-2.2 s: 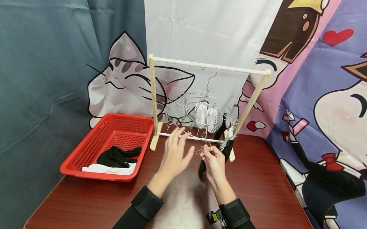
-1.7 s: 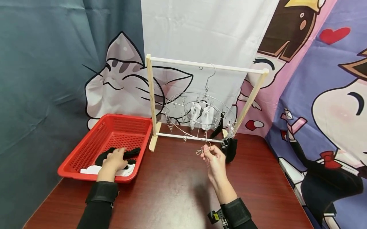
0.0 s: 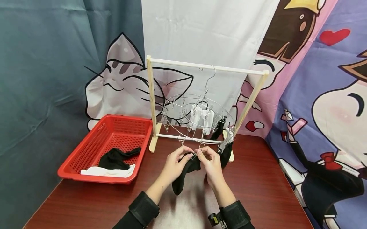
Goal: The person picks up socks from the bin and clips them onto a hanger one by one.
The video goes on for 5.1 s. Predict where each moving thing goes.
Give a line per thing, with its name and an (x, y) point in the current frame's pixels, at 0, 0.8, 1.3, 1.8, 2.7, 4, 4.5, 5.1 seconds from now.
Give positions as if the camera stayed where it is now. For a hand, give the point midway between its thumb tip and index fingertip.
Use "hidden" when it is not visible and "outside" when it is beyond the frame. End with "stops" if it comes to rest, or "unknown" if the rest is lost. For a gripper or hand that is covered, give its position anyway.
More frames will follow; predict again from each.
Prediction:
black sock: (183, 173) (228, 151) stops
black sock: (124, 155) (124, 155) (124, 155) (124, 155) (126, 154) (182, 177) (184, 174) (186, 165)
left hand: (189, 153) (176, 134) (190, 142) (194, 145) (131, 155) (188, 157) (188, 157) (179, 142)
right hand: (192, 151) (206, 147) (194, 148) (194, 147) (196, 152) (194, 151) stops

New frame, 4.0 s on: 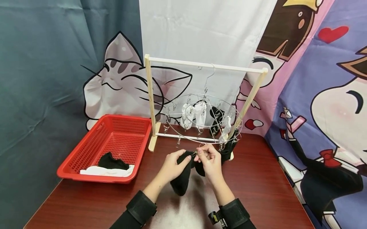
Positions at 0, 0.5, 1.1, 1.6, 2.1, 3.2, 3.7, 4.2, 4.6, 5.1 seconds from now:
round metal clip hanger: (202, 118) (203, 117) (203, 116) (204, 115) (205, 116) (190, 117) stops
black sock: (181, 176) (183, 173) (185, 164) (194, 167) (194, 167) hidden hidden hidden hidden hidden
black sock: (112, 162) (112, 162) (112, 162) (112, 162) (112, 162) (112, 162) (112, 162) (113, 160) (125, 152) (143, 141)
white sock: (109, 170) (109, 170) (109, 170) (109, 170) (109, 170) (109, 170) (109, 170) (109, 170) (131, 145) (134, 147)
left hand: (187, 156) (187, 156) (178, 141) (174, 136) (189, 144) (207, 139) (175, 128) (119, 163) (120, 151) (136, 137)
right hand: (193, 150) (193, 151) (193, 148) (204, 146) (189, 150) (200, 147) stops

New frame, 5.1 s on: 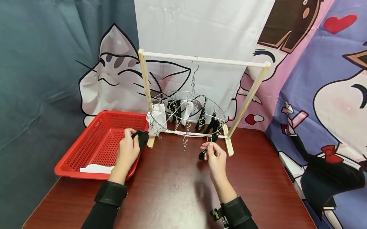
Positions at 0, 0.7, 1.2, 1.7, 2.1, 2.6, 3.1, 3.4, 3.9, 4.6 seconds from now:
black sock: (140, 139) (189, 169) (190, 168) (194, 158) (217, 138) stops
white sock: (131, 145) (135, 148) (135, 148) (135, 148) (135, 148) (135, 148) (141, 140) (140, 136) (186, 173) (194, 166)
left hand: (134, 135) (190, 155) (191, 153) (175, 136) (178, 138) (174, 135) (136, 139) (140, 138) (184, 155) (191, 154)

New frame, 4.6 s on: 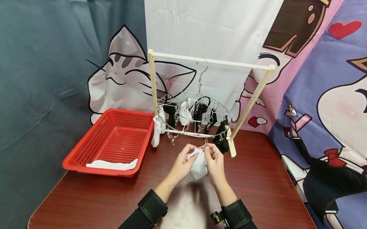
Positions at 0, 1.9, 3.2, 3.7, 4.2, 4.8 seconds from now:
white sock: (198, 165) (223, 143) stops
white sock: (113, 165) (106, 164) (169, 150) (189, 166) (187, 165) (208, 150)
left hand: (194, 153) (130, 163) (167, 148) (192, 158) (189, 154) (171, 129)
right hand: (200, 147) (196, 145) (196, 144) (195, 146) (193, 146) (207, 141)

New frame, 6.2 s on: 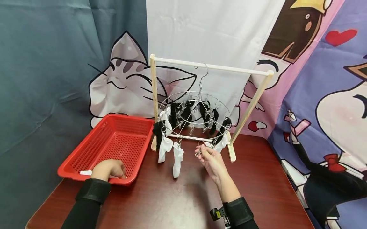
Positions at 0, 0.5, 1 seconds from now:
white sock: (126, 167) (146, 163) (165, 159)

